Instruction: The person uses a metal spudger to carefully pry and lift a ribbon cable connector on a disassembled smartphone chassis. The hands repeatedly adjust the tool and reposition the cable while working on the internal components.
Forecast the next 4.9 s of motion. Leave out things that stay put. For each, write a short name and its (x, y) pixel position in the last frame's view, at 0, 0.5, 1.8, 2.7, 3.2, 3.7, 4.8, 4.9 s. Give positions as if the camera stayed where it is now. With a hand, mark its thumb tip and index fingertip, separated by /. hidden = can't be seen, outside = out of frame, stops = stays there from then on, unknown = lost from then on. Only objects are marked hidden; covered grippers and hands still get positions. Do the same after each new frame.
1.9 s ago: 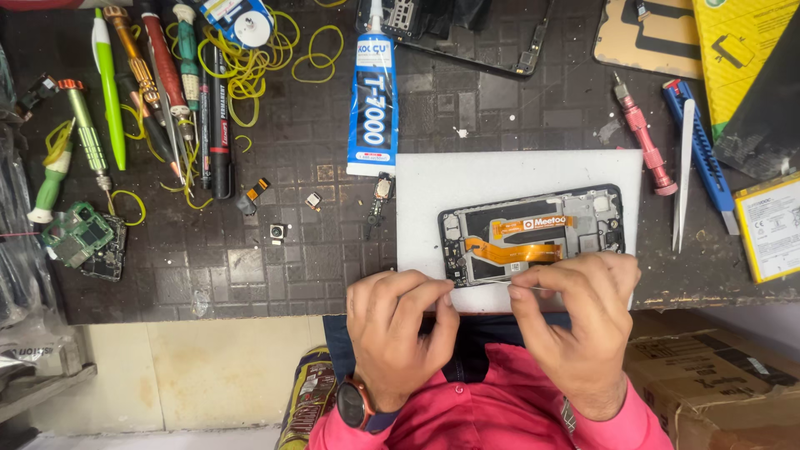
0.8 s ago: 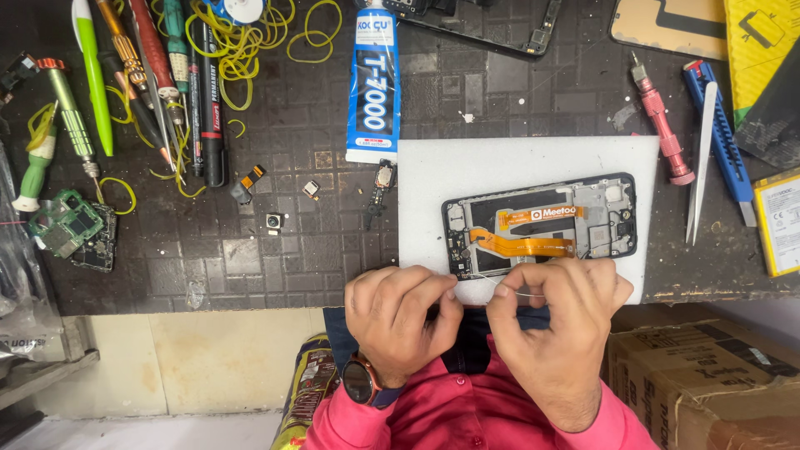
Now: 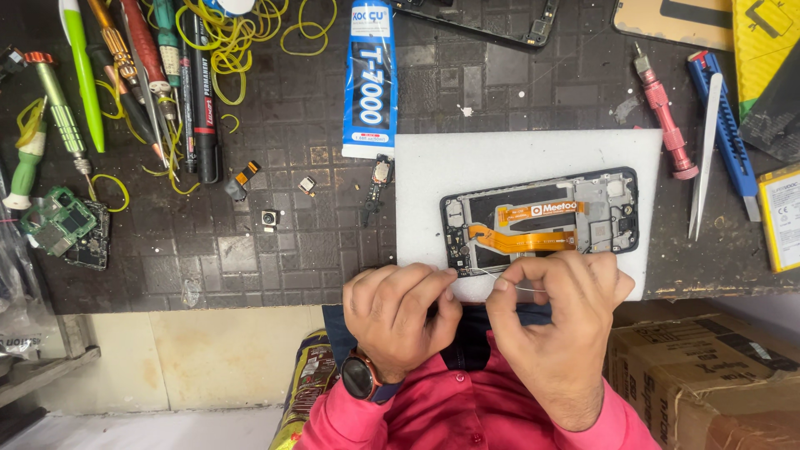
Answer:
thin white antenna cable: (522, 289) (524, 288) (481, 273) (479, 270) (476, 268) (479, 266) (497, 270) (498, 268)
left hand: (445, 284)/(448, 272) (450, 289)/(459, 271) (447, 287)/(452, 270) (446, 288)/(450, 271) (452, 289)/(461, 274) (451, 290)/(456, 272) (454, 294)/(462, 282) (454, 294)/(463, 281)
right hand: (501, 284)/(510, 282) (501, 284)/(510, 282) (489, 270)/(495, 264) (482, 265)/(491, 262) stops

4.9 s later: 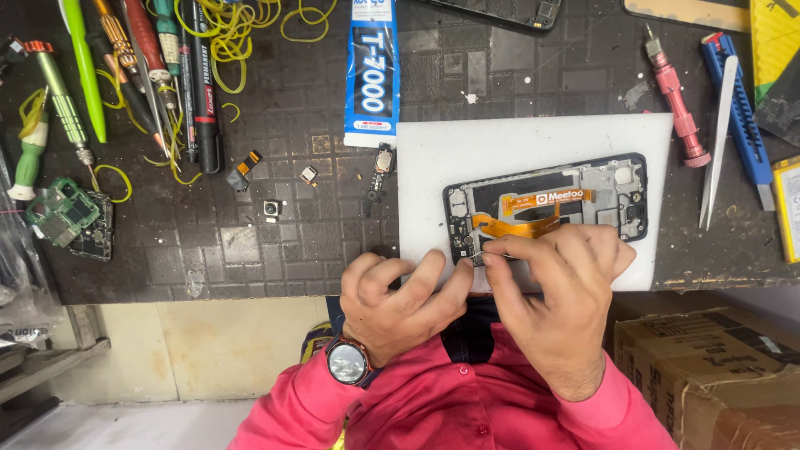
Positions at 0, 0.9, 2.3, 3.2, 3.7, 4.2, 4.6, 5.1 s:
thin white antenna cable: (502, 256) (487, 256) (475, 279) (471, 285) (497, 268) (512, 256) (529, 268) (510, 278)
left hand: (458, 283)/(467, 269) (459, 289)/(468, 264) (460, 293)/(470, 260) (461, 293)/(473, 259) (456, 282)/(477, 261) (452, 269)/(482, 263) (460, 281)/(470, 254) (454, 278)/(463, 245)
right hand: (487, 258)/(495, 249) (492, 259)/(500, 249) (481, 278)/(489, 268) (477, 286)/(489, 276) (504, 273)/(513, 262) (514, 261)/(529, 253) (517, 263)/(531, 256) (496, 278)/(510, 268)

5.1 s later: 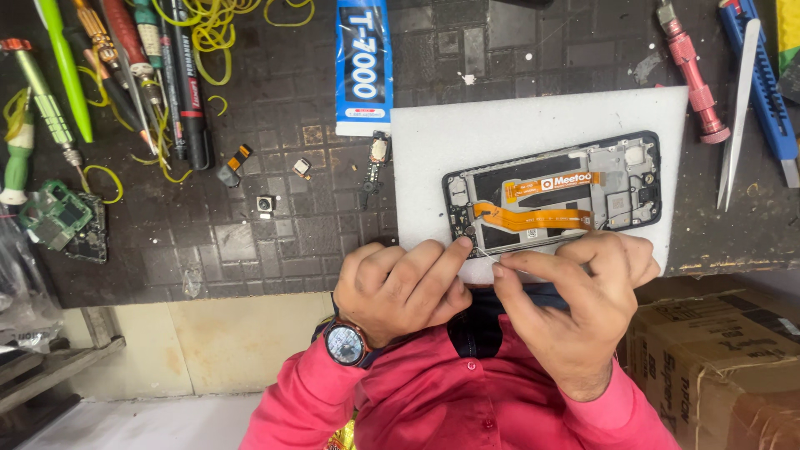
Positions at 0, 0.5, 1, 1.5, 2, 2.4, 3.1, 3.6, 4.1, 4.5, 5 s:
thin white antenna cable: (515, 269) (514, 278) (513, 277) (514, 277) (519, 276) (520, 273) (514, 271) (495, 277) (484, 275) (484, 270) (491, 312)
left hand: (456, 270)/(464, 235) (456, 273)/(464, 241) (456, 270)/(462, 235) (455, 266)/(460, 234) (456, 267)/(461, 235) (456, 267)/(461, 236) (465, 269)/(470, 258) (469, 278)/(477, 249) (469, 259)/(467, 240) stops
right hand: (501, 269)/(515, 258) (498, 275)/(509, 274) (495, 273)/(508, 270) (494, 272)/(504, 272) (498, 268)/(507, 269) (500, 269)/(509, 270) (496, 268)/(508, 270) (490, 278)/(502, 273) (489, 283)/(502, 280) (491, 290)/(500, 282) (502, 269)/(497, 264)

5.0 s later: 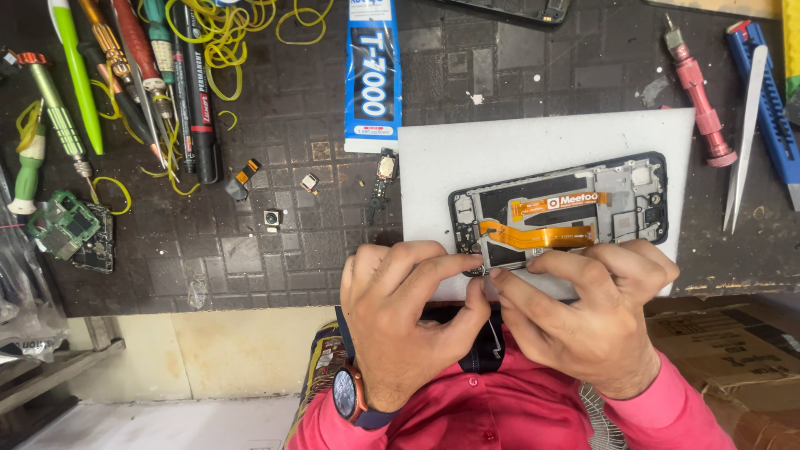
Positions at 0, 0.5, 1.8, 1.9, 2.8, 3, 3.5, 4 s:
silver metal tweezers: (746, 138) (746, 138) (746, 138) (746, 138) (753, 337) (617, 306) (599, 292) (595, 292)
thin white antenna cable: (495, 334) (490, 334) (487, 335) (489, 339) (487, 339) (484, 346) (484, 340) (487, 340)
right hand: (505, 287)/(501, 284) (498, 293)/(491, 282) (530, 309)/(512, 298) (616, 267)/(618, 244) (699, 332)/(718, 324) (533, 295)/(550, 280) (526, 272)/(533, 264) (520, 271)/(527, 262)

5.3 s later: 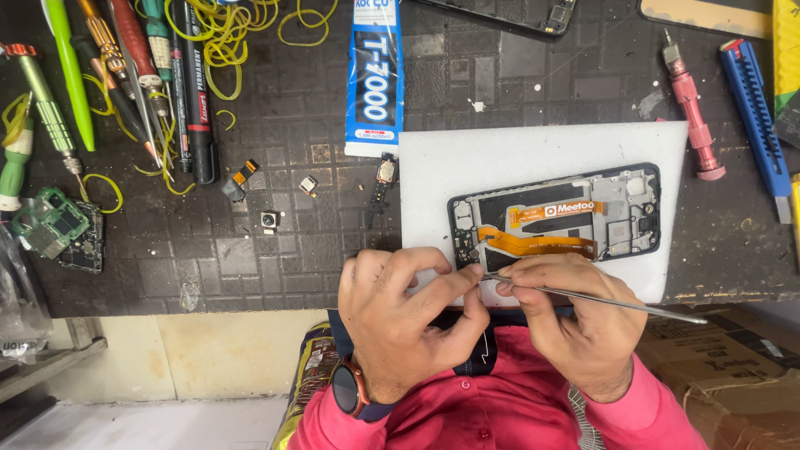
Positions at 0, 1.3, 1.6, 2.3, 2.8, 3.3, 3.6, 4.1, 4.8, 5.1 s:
silver metal tweezers: (598, 299) hidden hidden hidden hidden (665, 296) (660, 292) (514, 324) (507, 324) (549, 300)
thin white antenna cable: (486, 342) (482, 347) (483, 347) (480, 345) (482, 344) (481, 344) (481, 345) (482, 330) (489, 310) hidden
left hand: (471, 290)/(475, 275) (471, 290)/(466, 270) (470, 290)/(465, 269) (472, 289)/(467, 269) (470, 289)/(465, 269) (471, 289)/(469, 271) (471, 289)/(469, 272) (470, 292)/(473, 269) (480, 273)/(470, 265) (481, 276)/(471, 266)
right hand: (513, 272)/(526, 269) (523, 289)/(499, 270) (524, 288)/(497, 270) (527, 288)/(499, 270) (519, 287)/(494, 266) (514, 293)/(493, 257) (521, 289)/(497, 259) (477, 326)/(507, 295) (503, 317)/(508, 302) (537, 290)/(546, 279)

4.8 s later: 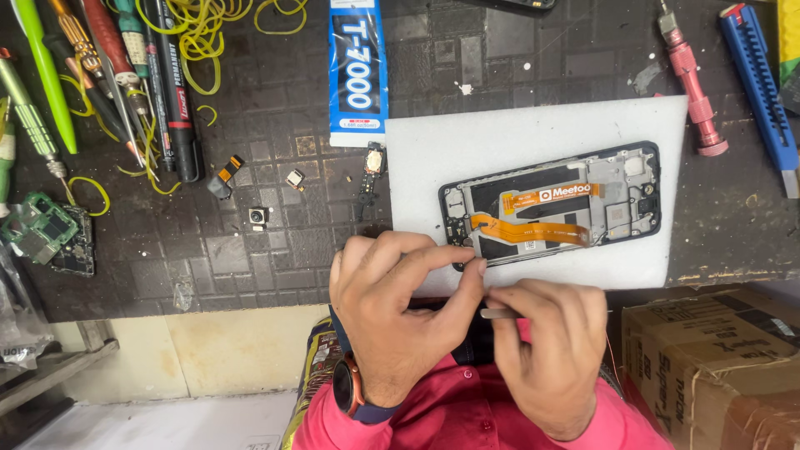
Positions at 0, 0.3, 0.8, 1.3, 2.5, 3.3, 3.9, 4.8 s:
silver metal tweezers: (502, 314) (545, 288) (570, 279) (620, 278) (679, 271) (562, 289) (493, 300) hidden
thin white antenna cable: (482, 300) hidden hidden hidden (538, 301) (538, 301) (480, 291) (486, 303)
thin black antenna cable: (596, 240) (596, 240) (542, 251) (595, 244) (554, 275) (565, 234) (558, 200) (558, 200)
left hand: (473, 262)/(462, 254) (475, 264)/(463, 254) (479, 268)/(467, 256) (476, 267)/(465, 259) (469, 277)/(465, 259) (472, 276)/(468, 259) (461, 278)/(468, 254) (465, 290)/(475, 255)
right hand: (502, 305)/(505, 290) (536, 277)/(543, 265) (538, 259)/(554, 248) (596, 279)/(624, 250) (638, 269)/(653, 260) (638, 196)/(662, 206) (493, 292)/(502, 281) (484, 297)/(489, 281)

